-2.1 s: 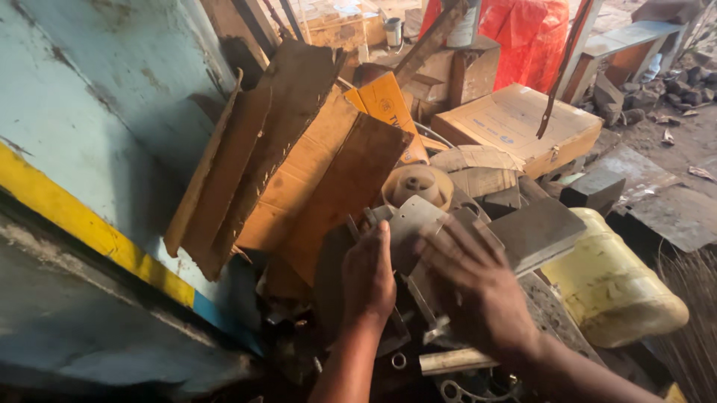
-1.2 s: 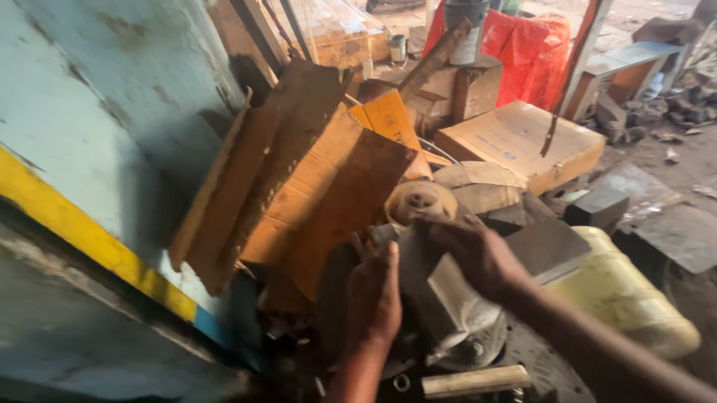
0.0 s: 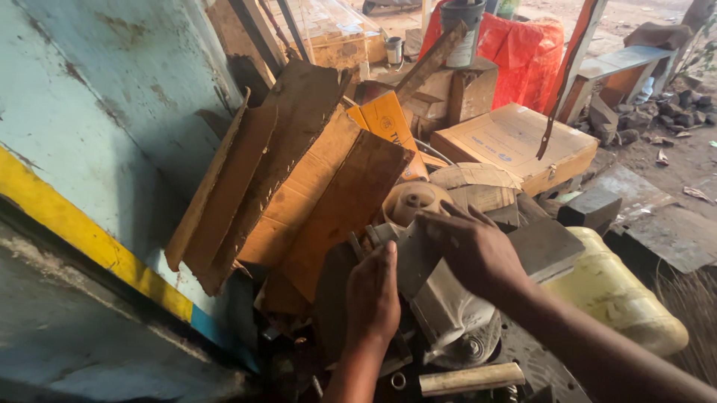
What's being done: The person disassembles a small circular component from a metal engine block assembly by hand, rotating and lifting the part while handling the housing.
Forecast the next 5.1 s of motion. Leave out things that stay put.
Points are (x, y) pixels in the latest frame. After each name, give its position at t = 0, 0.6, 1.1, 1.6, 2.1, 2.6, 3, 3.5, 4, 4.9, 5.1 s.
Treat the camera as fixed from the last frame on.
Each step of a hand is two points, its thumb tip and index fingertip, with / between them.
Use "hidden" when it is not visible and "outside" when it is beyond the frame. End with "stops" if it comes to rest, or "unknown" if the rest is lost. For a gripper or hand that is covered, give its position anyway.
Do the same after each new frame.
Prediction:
curved grey metal brake shoe: (416, 255) (406, 250) (418, 252) (416, 241) (420, 241) (417, 250) (428, 257) (434, 260) (432, 255) (423, 233) (420, 249)
small dark piece of sandpaper: (428, 228) (408, 243) (439, 223) (436, 222) (447, 218) (439, 229) (449, 225) (451, 227) (468, 237) (451, 227) (448, 225)
left hand: (388, 244)/(401, 251) (382, 249)/(399, 252) (393, 261)/(389, 235) (391, 240)/(395, 236) (393, 230)/(398, 224) (394, 248)/(399, 229) (415, 254)/(412, 252) (422, 257)/(417, 262) (410, 249)/(408, 253) (390, 237)/(401, 241) (389, 238)/(401, 249)
right hand: (430, 237)/(416, 214) (430, 254)/(411, 230) (438, 232)/(425, 213) (443, 237)/(431, 219) (439, 222)/(426, 212) (444, 248)/(433, 230) (440, 213)/(432, 223) (446, 217)/(432, 222) (473, 246)/(459, 233) (424, 274)/(411, 240) (449, 224)/(434, 210)

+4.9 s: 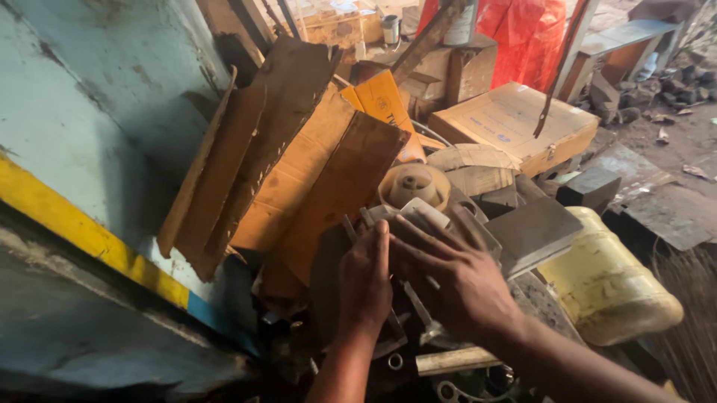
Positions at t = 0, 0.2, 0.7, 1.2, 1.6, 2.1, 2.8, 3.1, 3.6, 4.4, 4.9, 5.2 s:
curved grey metal brake shoe: (414, 222) (412, 238) (413, 240) (434, 231) (441, 221) (431, 233) (448, 243) (442, 241) (434, 239) (429, 235) (421, 234) (416, 238)
small dark piece of sandpaper: (444, 215) (440, 213) (445, 225) (502, 200) (498, 197) (452, 235) (458, 218) hidden hidden hidden hidden hidden
left hand: (380, 226)/(392, 229) (380, 227)/(393, 238) (393, 233)/(394, 235) (442, 259)/(418, 232) (447, 263)/(428, 237) (427, 252)/(413, 247) (461, 273)/(430, 249) (449, 278)/(424, 235) (445, 259)/(416, 237) (440, 258)/(418, 245) (437, 258)/(415, 248) (439, 263)/(416, 247)
right hand: (415, 263)/(402, 229) (442, 211)/(426, 197) (453, 235)/(440, 216) (529, 202)/(513, 194) (523, 201)/(508, 195) (462, 256)/(456, 229) (473, 239)/(455, 211) (470, 251)/(448, 224) (456, 241)/(418, 234) (456, 248)/(419, 225) (440, 246)/(409, 241) (451, 258)/(415, 238)

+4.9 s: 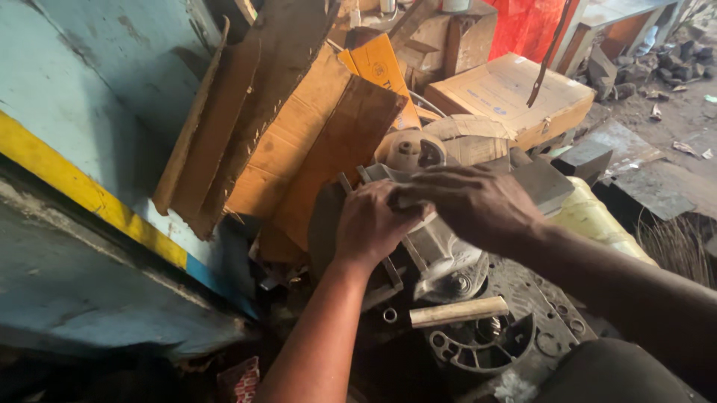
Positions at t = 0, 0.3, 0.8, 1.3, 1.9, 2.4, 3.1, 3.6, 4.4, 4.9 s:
curved grey metal brake shoe: (418, 185) (413, 188) (420, 188) (410, 188) (420, 190) (414, 184) (420, 194) (422, 189) (414, 216) (427, 210)
small dark piece of sandpaper: hidden hidden hidden hidden hidden hidden hidden hidden (470, 158) (439, 187)
left hand: (433, 207)/(411, 198) (435, 211)/(412, 197) (424, 215)/(406, 196) (430, 219)/(406, 194) (427, 220)/(401, 195) (421, 221)/(404, 190) (432, 221)/(407, 193) (426, 226)/(405, 192) (386, 253)/(374, 209) (423, 238)/(417, 203)
right hand: (436, 194)/(406, 188) (446, 207)/(412, 187) (444, 203)/(408, 185) (438, 205)/(407, 181) (439, 194)/(412, 178) (427, 208)/(401, 192) (440, 193)/(414, 174) (457, 189)/(435, 169) (482, 177)/(463, 152) (460, 203)/(438, 182)

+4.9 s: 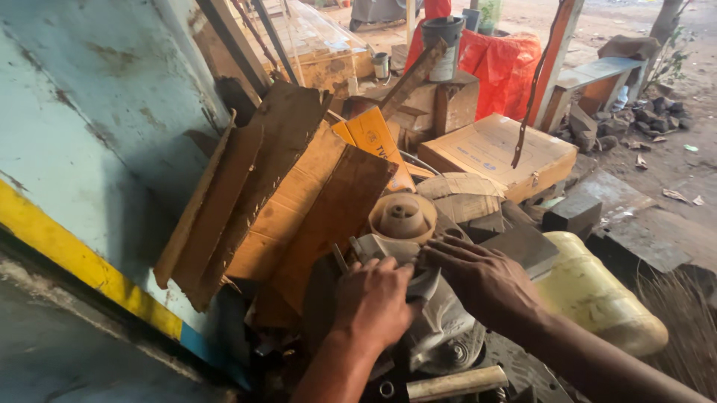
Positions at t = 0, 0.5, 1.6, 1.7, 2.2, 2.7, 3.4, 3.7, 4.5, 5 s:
left hand: (416, 308)/(409, 272) (423, 305)/(413, 272) (428, 307)/(416, 268) (431, 307)/(418, 267) (432, 302)/(417, 266) (422, 286)/(413, 258) (412, 299)/(395, 265) (418, 298)/(392, 264) stops
right hand: (449, 273)/(427, 253) (459, 263)/(432, 240) (469, 263)/(435, 244) (467, 271)/(432, 250) (464, 279)/(436, 256) (450, 272)/(422, 249) (428, 303)/(396, 270) (449, 279)/(417, 254) (445, 281)/(416, 256) (445, 285)/(423, 261)

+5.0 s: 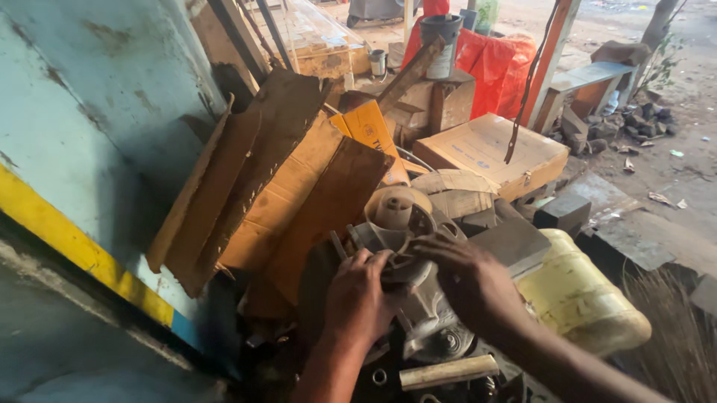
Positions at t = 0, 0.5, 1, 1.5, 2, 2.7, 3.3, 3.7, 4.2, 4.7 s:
small dark piece of sandpaper: hidden hidden (450, 233) (416, 251) (419, 257) (418, 263) (410, 261) (420, 260) (431, 249) (462, 233)
left hand: (410, 290)/(387, 253) (411, 291)/(387, 254) (412, 290)/(389, 255) (416, 288)/(390, 254) (415, 287)/(389, 252) (416, 289)/(391, 252) (415, 290)/(393, 253) (417, 291)/(393, 252) (419, 291)/(392, 253) (387, 264)/(390, 274)
right hand: (438, 272)/(417, 249) (439, 268)/(418, 251) (462, 242)/(457, 227) (421, 256)/(410, 246) (439, 269)/(413, 255) (437, 273)/(409, 261) (439, 274)/(411, 262) (440, 267)/(417, 258) (442, 265)/(426, 251) (467, 240)/(454, 220)

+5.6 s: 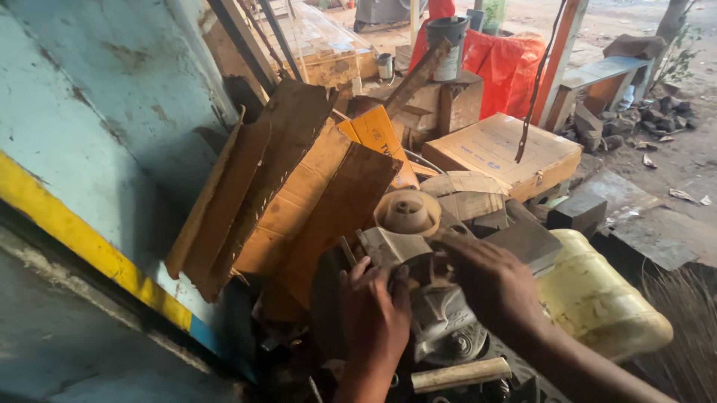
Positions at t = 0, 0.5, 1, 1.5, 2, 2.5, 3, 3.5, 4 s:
curved grey metal brake shoe: (419, 264) (427, 255) (403, 249) (423, 272) (422, 274) (419, 274) (410, 265) stops
small dark piece of sandpaper: (439, 249) (426, 249) (414, 249) (440, 252) hidden hidden hidden hidden hidden
left hand: (406, 271)/(396, 267) (399, 250)/(394, 257) (407, 275)/(370, 222) (423, 288)/(408, 285) (424, 285)/(416, 282) (419, 282)/(407, 281) (410, 271)/(400, 263) stops
right hand: (455, 265)/(439, 240) (440, 286)/(421, 264) (430, 245)/(412, 239) (449, 258)/(431, 238) (459, 277)/(427, 251) (455, 271)/(421, 249) (447, 258)/(423, 227) (432, 300)/(412, 251) (456, 253)/(435, 232)

